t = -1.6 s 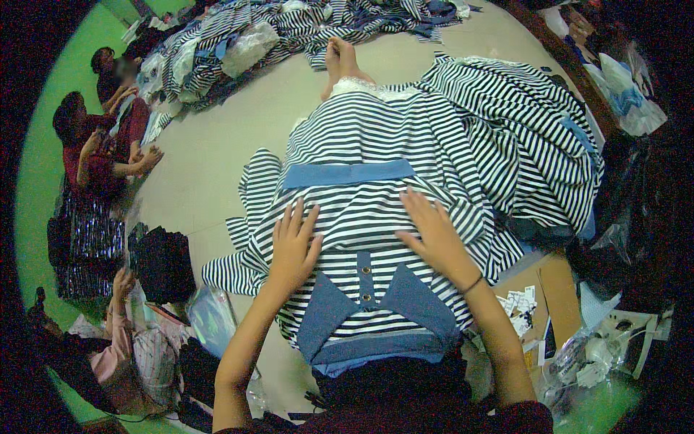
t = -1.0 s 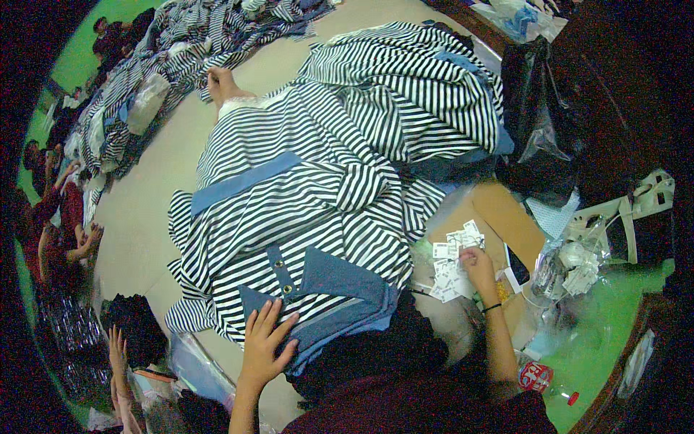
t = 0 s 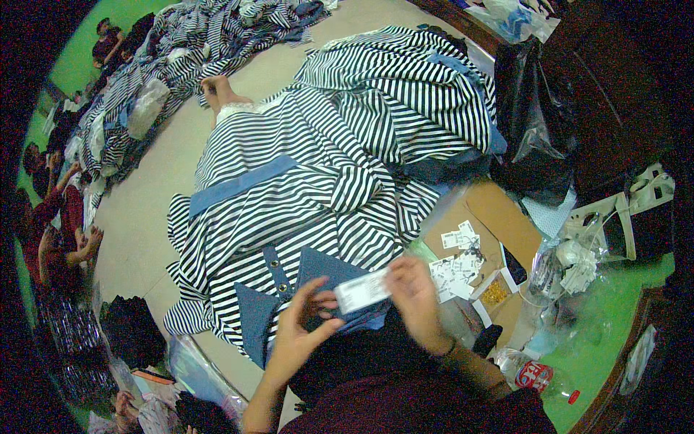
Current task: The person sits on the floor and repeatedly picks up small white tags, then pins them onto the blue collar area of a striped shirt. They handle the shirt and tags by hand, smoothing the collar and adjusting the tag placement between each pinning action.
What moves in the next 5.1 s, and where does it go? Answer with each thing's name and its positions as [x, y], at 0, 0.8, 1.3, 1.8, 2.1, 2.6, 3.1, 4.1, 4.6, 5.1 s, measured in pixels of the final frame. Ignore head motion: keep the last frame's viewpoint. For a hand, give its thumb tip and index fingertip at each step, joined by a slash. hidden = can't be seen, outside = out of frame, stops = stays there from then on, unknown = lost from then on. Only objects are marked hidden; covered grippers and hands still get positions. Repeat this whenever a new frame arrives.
white hang tag with black string: [362, 291] [261, 292] [257, 284] [255, 284] [255, 284] [255, 284] [255, 284] [257, 281] [256, 281] hidden
left hand: [335, 317]/[324, 289] [259, 293]/[243, 276] [250, 287]/[233, 273] [312, 327]/[305, 315] [306, 320]/[302, 316] [298, 317]/[297, 315] [294, 314]/[297, 313] [278, 305]/[268, 285] [280, 303]/[272, 282] [319, 359]/[330, 342]
right hand: [387, 281]/[392, 266] [495, 285]/[497, 280] [502, 275]/[507, 270] [317, 321]/[312, 309] [318, 322]/[313, 312] [315, 323]/[307, 313] [308, 321]/[304, 314] [289, 273]/[291, 270] [281, 274]/[283, 272] [330, 273]/[331, 268]

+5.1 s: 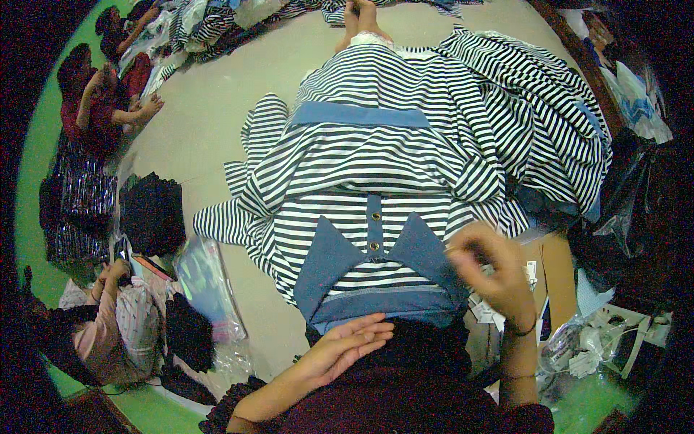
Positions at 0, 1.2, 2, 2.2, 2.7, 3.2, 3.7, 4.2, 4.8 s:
white hang tag with black string: hidden [469, 279] [452, 272] [451, 272] [451, 267] stops
left hand: [372, 333]/[384, 318] [397, 307]/[399, 319] [395, 315]/[391, 307] [396, 316]/[393, 306] [398, 314]/[392, 311] [396, 314]/[392, 309] stops
right hand: [451, 259]/[452, 254] [406, 310]/[406, 301] [403, 318]/[400, 312] [401, 317]/[400, 310] [397, 313]/[399, 307] [393, 311]/[395, 306] [391, 310]/[394, 305] [395, 314]/[397, 306] [393, 307]/[394, 301]

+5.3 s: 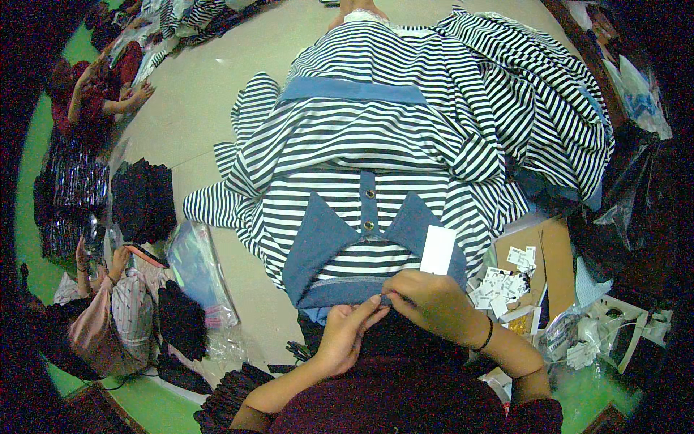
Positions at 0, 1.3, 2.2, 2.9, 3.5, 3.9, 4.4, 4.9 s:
white hang tag with black string: [438, 250] [432, 253] [428, 255] [428, 255] [410, 259] [411, 248] [370, 220] hidden
striped shirt with dark blue collar: [370, 221] [369, 221] [370, 221] [369, 222] [369, 220] [369, 220] [370, 223] [365, 128]
left hand: [372, 297]/[384, 306] [371, 316]/[370, 315] [363, 285]/[339, 278] [363, 288]/[348, 279] [364, 296]/[366, 288] [325, 315]/[326, 297] [297, 308]/[291, 292] [273, 125]/[255, 104]
right hand: [392, 298]/[392, 291] [385, 292]/[385, 286] [375, 302]/[375, 287] [371, 300]/[376, 288] [418, 281]/[429, 259] [420, 251]/[431, 230] [426, 294]/[425, 271] [470, 97]/[468, 92]

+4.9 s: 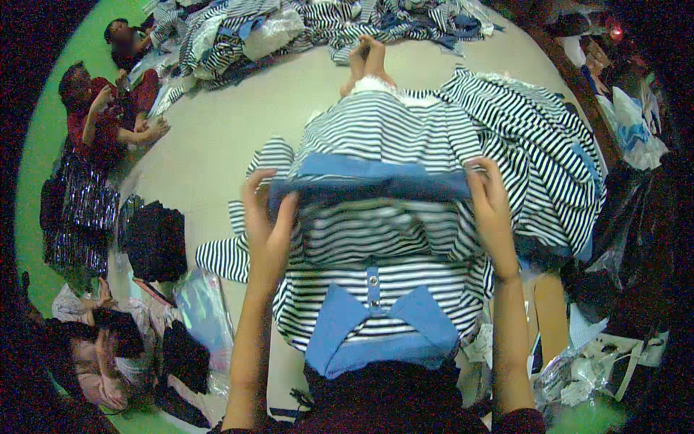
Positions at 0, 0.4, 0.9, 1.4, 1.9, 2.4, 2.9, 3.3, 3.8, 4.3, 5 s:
striped shirt with dark blue collar: [374, 214] [367, 207] stops
white hang tag with black string: hidden hidden hidden [509, 311] [531, 305] [459, 345] [359, 293] [371, 295] [357, 278] [383, 269] [384, 274]
left hand: [291, 204]/[275, 181] [307, 168]/[296, 177] [335, 255]/[336, 227] [381, 323]/[394, 298] [386, 325]/[400, 298] [447, 350]/[452, 327] [379, 299]/[384, 298] [388, 300]/[391, 299] [370, 291]/[348, 266] [404, 306]/[403, 293] [407, 307]/[407, 289]
right hand: [469, 179]/[467, 172] [418, 172]/[423, 182] [405, 271]/[409, 239] [506, 315]/[512, 301] [532, 309]/[536, 307] [448, 349]/[461, 329] [456, 321]/[458, 318] [455, 328]/[454, 327] [451, 306]/[453, 303] [422, 303]/[420, 291] [417, 293]/[415, 289]

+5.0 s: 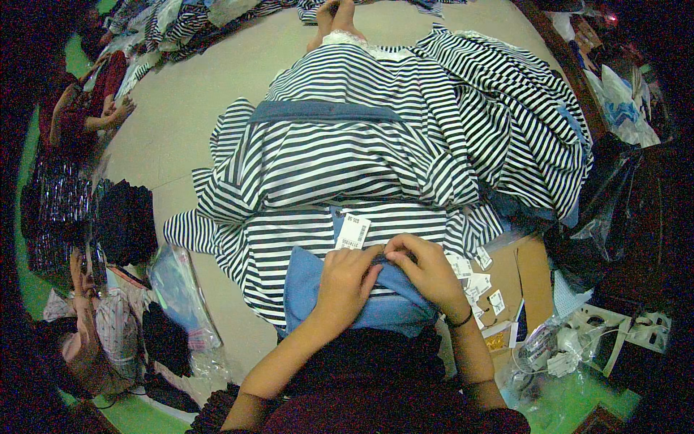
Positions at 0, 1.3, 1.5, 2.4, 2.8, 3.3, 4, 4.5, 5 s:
left hand: [380, 269]/[379, 249] [372, 276]/[387, 257] [371, 271]/[382, 254] [371, 270]/[369, 249] [367, 266]/[366, 247] [386, 303]/[384, 291] [377, 313]/[373, 310] [375, 309]/[376, 310] [362, 296]/[360, 282]
right hand: [389, 254]/[388, 250] [523, 303]/[526, 301] [509, 336]/[513, 335] [504, 337]/[507, 337] [510, 338]/[509, 338] [461, 313]/[459, 307] [395, 319]/[390, 310] [388, 320]/[386, 312] [400, 282]/[398, 276]

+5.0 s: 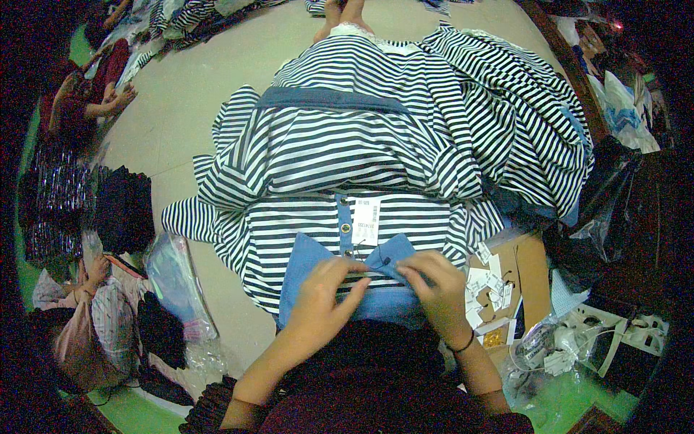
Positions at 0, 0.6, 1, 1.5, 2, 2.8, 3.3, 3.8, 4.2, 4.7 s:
white hang tag with black string: [365, 221] [365, 219] [474, 253] [430, 268] [435, 267] [430, 267] [429, 267] [428, 269] [423, 271] [422, 271]
left hand: [366, 286]/[364, 272] [350, 265]/[366, 231] [350, 347]/[361, 328] [331, 343]/[348, 319] [362, 308]/[379, 312] [367, 319]/[373, 318] [360, 317]/[372, 311] [364, 312]/[371, 312] [366, 317]/[368, 310] [366, 307]/[367, 324]
right hand: [404, 272]/[402, 267] [398, 252]/[395, 245] [485, 232]/[487, 224] [382, 305]/[383, 298] [385, 305]/[385, 298] [380, 303]/[378, 295] [381, 306]/[380, 298] [379, 307]/[379, 299] [376, 315]/[374, 306] [374, 315]/[372, 306]

